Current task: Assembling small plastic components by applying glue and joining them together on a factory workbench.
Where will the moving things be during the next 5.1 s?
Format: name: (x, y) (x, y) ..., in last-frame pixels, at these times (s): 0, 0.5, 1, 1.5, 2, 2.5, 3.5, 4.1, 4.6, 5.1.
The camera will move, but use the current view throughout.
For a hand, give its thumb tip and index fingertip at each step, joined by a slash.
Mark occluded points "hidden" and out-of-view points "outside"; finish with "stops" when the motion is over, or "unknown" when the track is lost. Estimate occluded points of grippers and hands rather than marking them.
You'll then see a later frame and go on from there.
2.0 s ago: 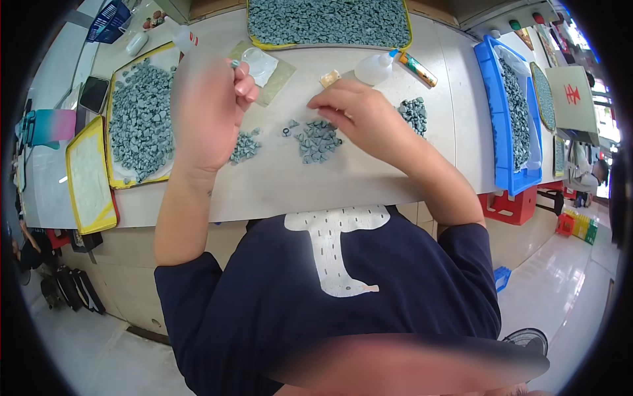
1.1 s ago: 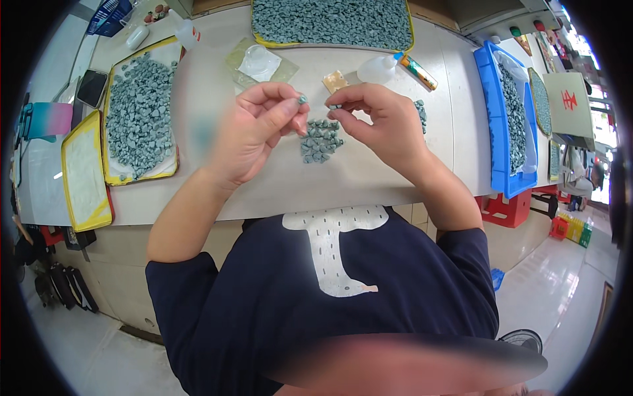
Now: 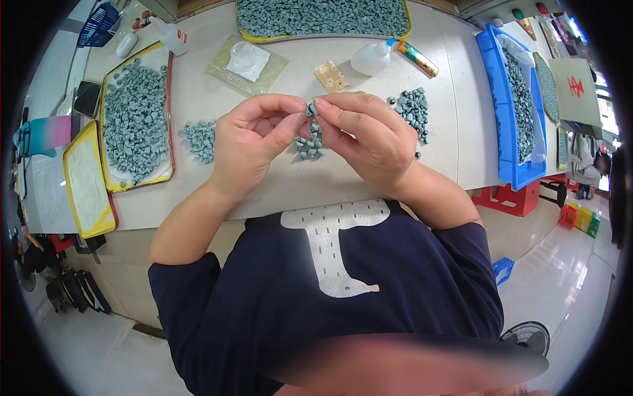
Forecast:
white glue bottle with blue nozzle: (372, 58) (372, 58) (372, 58) (372, 58) (372, 58) (372, 58) (372, 58) (372, 58) (375, 51) (357, 64)
small teal plastic piece: (308, 111) (300, 106) (297, 111) (292, 113) (322, 124) (323, 119) (318, 104) hidden hidden hidden
small teal and black plastic cap: (313, 108) (306, 105) (303, 109) (310, 106) (328, 122) (328, 117) (324, 104) hidden hidden hidden
left hand: (295, 120)/(300, 104) (290, 117)/(289, 102) (288, 124)/(286, 110) (282, 127)/(281, 111) (308, 136)/(311, 121) (309, 127)/(316, 118) (305, 114)/(307, 107) (260, 122)/(259, 106) (257, 114)/(254, 102) (284, 100)/(292, 89)
right hand: (321, 115)/(320, 105) (310, 114)/(313, 101) (308, 116)/(311, 107) (312, 114)/(317, 103) (332, 126)/(340, 121) (332, 125)/(339, 114) (346, 105)/(346, 93) (390, 102)/(396, 91) (359, 60)/(380, 43) (351, 76)/(348, 49)

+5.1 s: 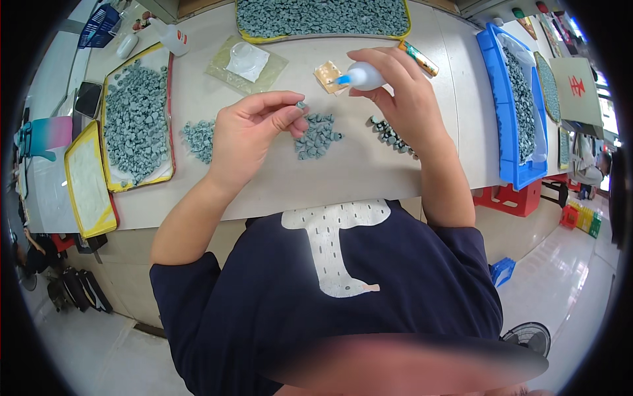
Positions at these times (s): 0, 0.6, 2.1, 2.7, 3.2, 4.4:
white glue bottle with blue nozzle: (364, 76) (382, 81) (364, 65) stops
small teal plastic piece: (301, 105) (314, 110) (310, 112) (316, 121) (315, 122) (321, 123)
small teal and black plastic cap: hidden hidden hidden (365, 122) (331, 126) (328, 121)
left hand: (292, 110)/(300, 99) (303, 112)/(311, 106) (304, 114)/(309, 111) (309, 122)/(312, 115) (306, 121)/(313, 114) (310, 131)/(311, 118)
right hand: (358, 85)/(355, 59) (405, 85)/(385, 64) (389, 94)/(402, 79) (363, 136)/(359, 116) (331, 139)/(331, 123) (336, 125)/(341, 122)

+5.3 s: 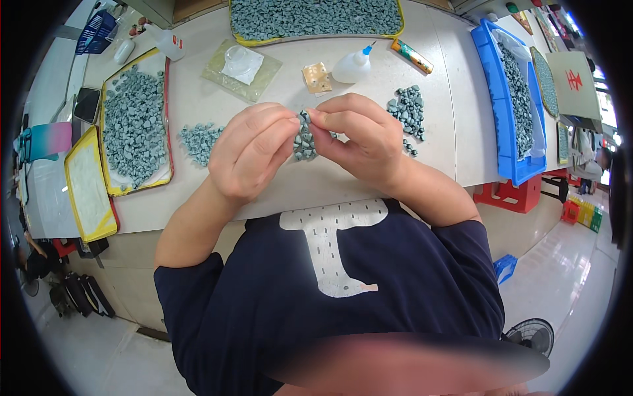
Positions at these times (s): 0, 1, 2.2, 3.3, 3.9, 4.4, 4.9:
left hand: (291, 133)/(294, 120) (282, 251)/(275, 237) (326, 270)/(262, 254) (364, 188)/(367, 167) (314, 174)/(309, 138) (297, 160)/(296, 136) (306, 154)/(303, 135)
right hand: (315, 124)/(313, 117) (498, 133)/(496, 117) (525, 179)/(524, 168) (515, 117)/(515, 109) (502, 96)/(500, 86) (492, 72)/(490, 62) (502, 125)/(508, 114)

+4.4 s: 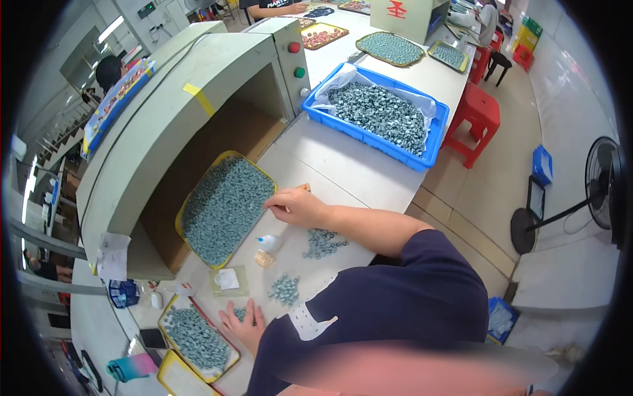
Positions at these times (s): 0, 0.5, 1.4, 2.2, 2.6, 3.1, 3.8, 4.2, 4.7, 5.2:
white glue bottle with blue nozzle: (271, 243) (271, 243) (271, 243) (280, 238) (281, 259) (276, 265) (265, 249) (258, 272) (254, 286) (249, 258)
left hand: (257, 311)/(249, 303) (255, 307)/(248, 302) (236, 307)/(232, 307) (248, 295)/(251, 292) (247, 297)/(252, 299) stops
right hand: (273, 210)/(268, 207) (282, 245)/(274, 245) (273, 216)/(264, 206) (269, 269)/(258, 254) (276, 277)/(257, 274) (274, 273)/(254, 277) (265, 263)/(252, 250) (264, 275)/(247, 269) (265, 279)/(248, 281) (260, 255)/(249, 240)

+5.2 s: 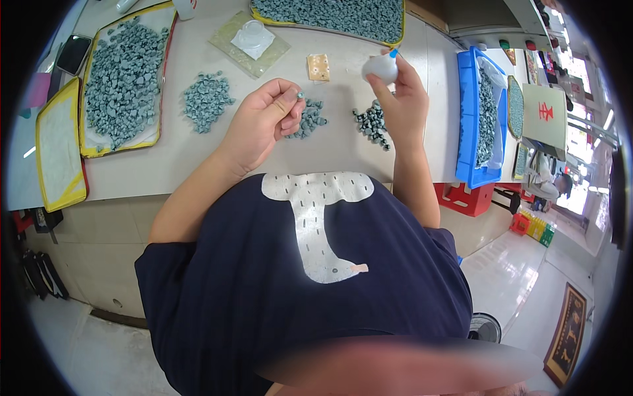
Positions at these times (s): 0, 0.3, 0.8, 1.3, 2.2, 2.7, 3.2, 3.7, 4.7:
white glue bottle with blue nozzle: (381, 68) (360, 71) (349, 67) (349, 67) (349, 67) (349, 67) (349, 67) (349, 67) (350, 72)
small teal and black plastic cap: hidden hidden hidden (317, 100) (307, 95) (302, 92) (302, 96) (305, 93) hidden
left hand: (293, 91)/(298, 97) (299, 92)/(303, 101) (296, 95)/(301, 102) (293, 96)/(302, 100) (289, 91)/(297, 101) (286, 89)/(294, 99) (289, 95)/(292, 100) (293, 100)/(293, 94) (233, 99)/(232, 89)
right hand: (371, 77)/(386, 55) (359, 82)/(372, 62) (352, 113)/(352, 103) (323, 105)/(319, 92) (315, 100)/(318, 95) (307, 101)/(309, 98) (303, 101)/(309, 98) (306, 102)/(309, 95) (338, 80)/(353, 67)

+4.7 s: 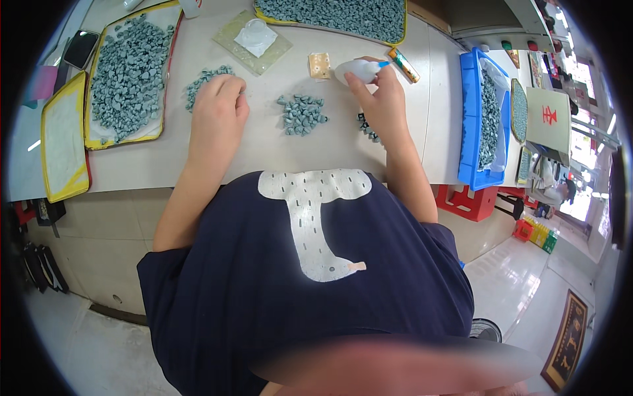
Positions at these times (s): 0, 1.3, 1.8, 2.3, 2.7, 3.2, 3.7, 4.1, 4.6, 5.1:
white glue bottle with blue nozzle: (357, 71) (356, 95) (349, 94) (346, 71) (341, 69) stops
small teal plastic piece: hidden (291, 103) (291, 100) (292, 102) (292, 103) (292, 107) (292, 108) (250, 79) (200, 82) (225, 82)
small teal and black plastic cap: hidden hidden hidden hidden hidden (327, 102) (295, 104) (258, 69) (249, 72) (241, 76)
left hand: (240, 96)/(239, 85) (287, 107)/(287, 83) (281, 107)/(284, 83) (284, 107)/(281, 81) (284, 108)/(281, 83) (285, 111)/(281, 85) (285, 114)/(289, 82) (252, 90)/(244, 70) (197, 91)/(198, 75) (218, 93)/(224, 78)
right hand: (345, 79)/(360, 67) (374, 101)/(355, 81) (369, 102)/(349, 81) (342, 84)/(357, 62) (355, 115)/(358, 105) (334, 109)/(331, 98) (309, 108)/(305, 99) (302, 91)/(300, 83) (238, 68)/(246, 61) (241, 83)/(245, 70)

